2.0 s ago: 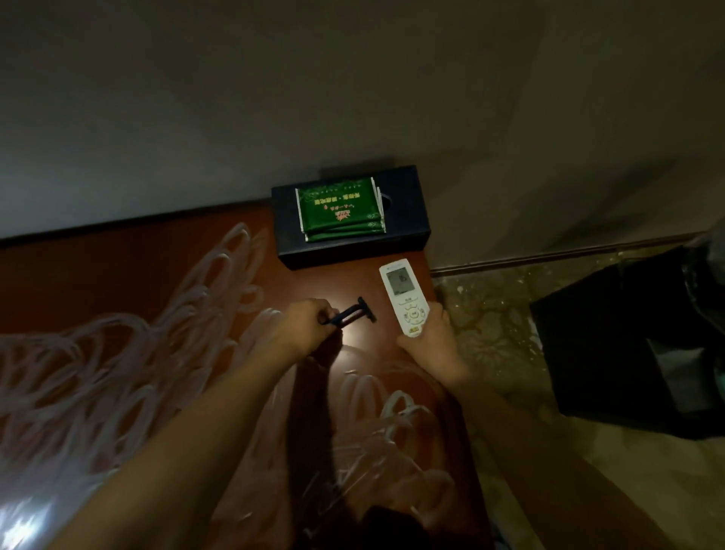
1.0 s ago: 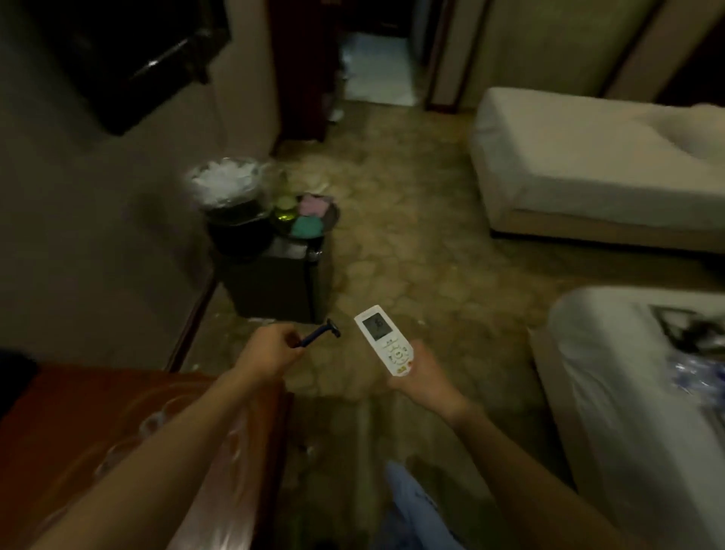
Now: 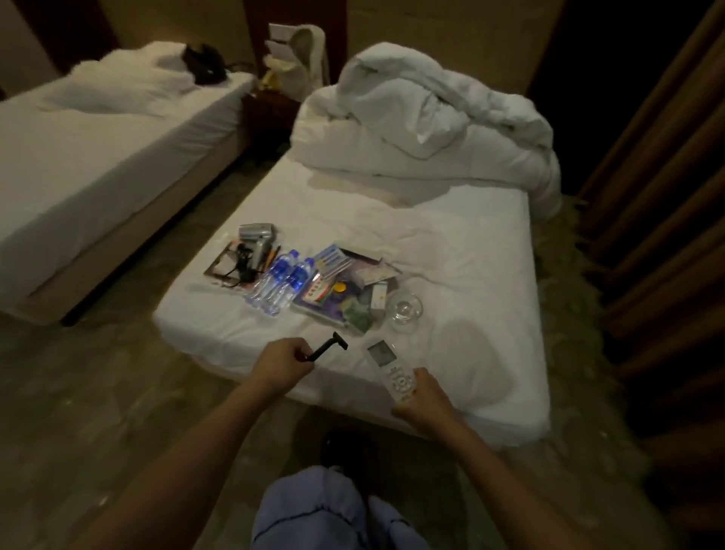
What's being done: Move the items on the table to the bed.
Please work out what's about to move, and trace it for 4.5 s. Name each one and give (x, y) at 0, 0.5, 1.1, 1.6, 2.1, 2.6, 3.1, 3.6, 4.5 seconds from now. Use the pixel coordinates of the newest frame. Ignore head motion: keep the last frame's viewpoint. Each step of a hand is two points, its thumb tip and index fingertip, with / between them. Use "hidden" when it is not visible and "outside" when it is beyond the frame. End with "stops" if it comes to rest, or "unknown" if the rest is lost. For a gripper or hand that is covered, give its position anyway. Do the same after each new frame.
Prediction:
dark disposable razor: (325, 347) (386, 254) (414, 264) (407, 267) (419, 237) (409, 243) hidden hidden hidden
white remote control: (391, 369) (433, 299) (439, 290) (420, 290) (424, 295) stops
left hand: (311, 362)/(310, 358) (374, 269)/(372, 270) (407, 276)/(403, 279) (400, 275)/(396, 279) (412, 248)/(411, 251) (494, 316)/(506, 318) outside unknown
right hand: (389, 407)/(408, 376) (418, 312)/(435, 307) (435, 292)/(447, 292) (424, 295)/(433, 290) (454, 276)/(464, 274) (510, 359)/(534, 365) outside unknown

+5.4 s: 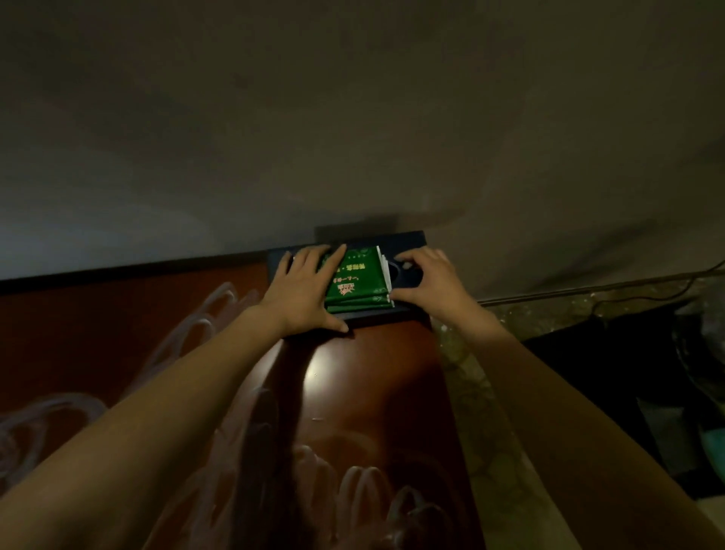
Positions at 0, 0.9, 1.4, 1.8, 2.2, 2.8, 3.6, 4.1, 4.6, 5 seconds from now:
dark blue tissue box: (351, 280) (372, 326) (375, 467) outside outside hidden hidden hidden hidden hidden
bunch of green packets: (355, 278) (307, 308) (277, 473) outside outside hidden hidden hidden hidden hidden
left hand: (351, 324)/(342, 239) (288, 344)/(288, 267) (248, 527)/(255, 422) outside outside unknown
right hand: (387, 292)/(396, 257) (381, 372)/(396, 333) (385, 543)/(416, 484) outside outside unknown

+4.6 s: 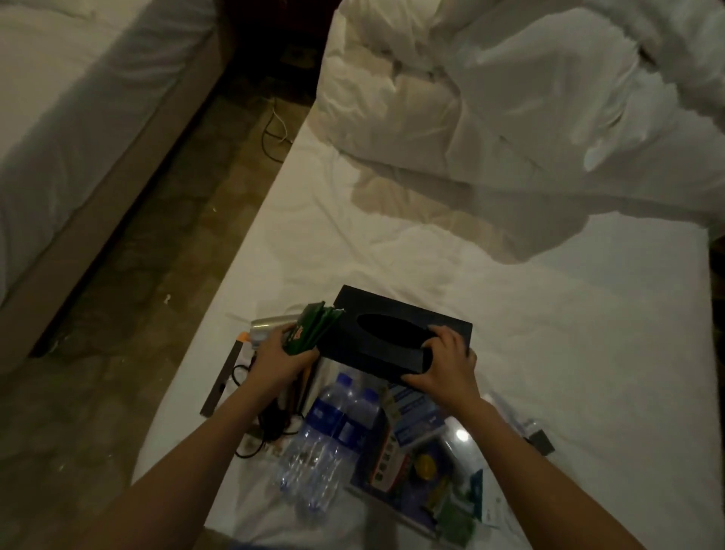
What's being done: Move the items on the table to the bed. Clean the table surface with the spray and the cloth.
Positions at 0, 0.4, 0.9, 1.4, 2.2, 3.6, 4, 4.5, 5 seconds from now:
dark blue tissue box: (395, 337) (385, 321) (393, 325) (390, 327) (390, 327) hidden hidden hidden hidden
bunch of green packets: (312, 328) (319, 312) (378, 318) (373, 325) (373, 325) hidden hidden hidden hidden
left hand: (314, 352)/(298, 327) (320, 329)/(305, 309) (375, 341)/(360, 300) (353, 360)/(347, 324) outside/(346, 507) unknown
right hand: (401, 373)/(419, 345) (391, 346)/(406, 322) (430, 357)/(439, 348) (434, 374)/(444, 367) outside unknown

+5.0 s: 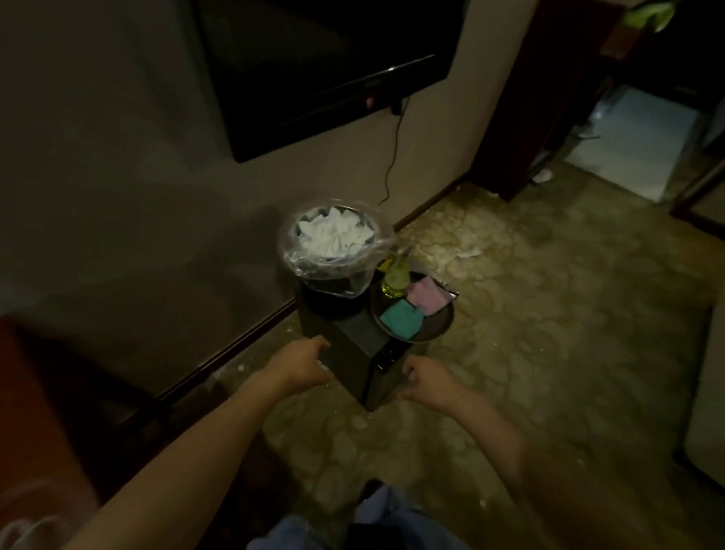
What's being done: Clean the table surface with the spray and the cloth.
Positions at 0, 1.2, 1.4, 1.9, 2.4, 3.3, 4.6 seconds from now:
green spray bottle: (397, 277) (397, 277) (397, 277) (393, 282) (410, 268) (291, 331) hidden
left hand: (332, 374)/(329, 344) (396, 294)/(382, 292) (401, 298)/(385, 304) (399, 300)/(382, 309) (395, 306)/(380, 301) (287, 368)/(241, 364) unknown
right hand: (395, 395)/(403, 375) (409, 275)/(416, 267) (404, 284)/(413, 265) (387, 296)/(398, 276) (408, 289)/(416, 267) (326, 390)/(303, 340) unknown

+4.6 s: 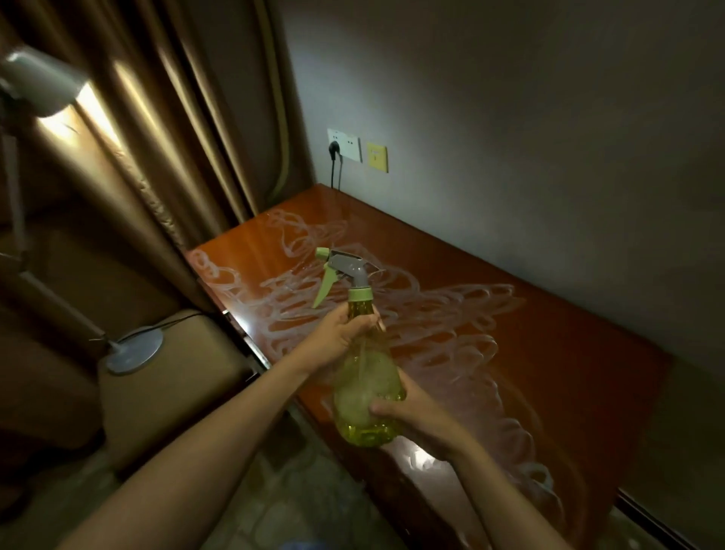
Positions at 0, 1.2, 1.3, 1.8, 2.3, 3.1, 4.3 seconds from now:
green spray bottle: (365, 365) (309, 301) (317, 301) (338, 297) (324, 274) (309, 285) (249, 275)
left hand: (381, 319)/(380, 317) (308, 268)/(319, 269) (310, 270)/(320, 268) (323, 321)/(351, 278) (320, 309)/(347, 266) (300, 317)/(314, 290) (221, 243)/(228, 243)
right hand: (361, 413)/(363, 371) (313, 265)/(313, 275) (315, 264)/(317, 276) (343, 252)/(353, 256) (317, 230)/(334, 217) (312, 244)/(303, 233) (266, 233)/(266, 242)

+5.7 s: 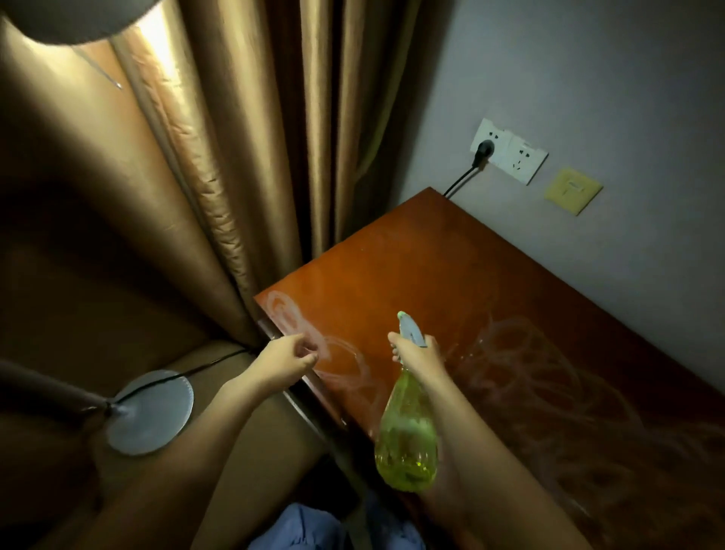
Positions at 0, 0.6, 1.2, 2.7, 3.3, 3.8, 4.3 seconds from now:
green spray bottle: (407, 417) (421, 517) outside (535, 484) (577, 396) (637, 439) (672, 500)
left hand: (317, 348)/(318, 343) (351, 455)/(350, 448) (431, 486)/(422, 471) (456, 371)/(453, 366) (492, 333)/(487, 332) (521, 356)/(516, 354) (563, 394)/(554, 389)
right hand: (388, 332)/(401, 340) (375, 415)/(382, 437) (480, 507)/(488, 541) (542, 384)/(533, 396) (573, 327)/(570, 334) (647, 363)/(641, 367) (665, 409)/(664, 409)

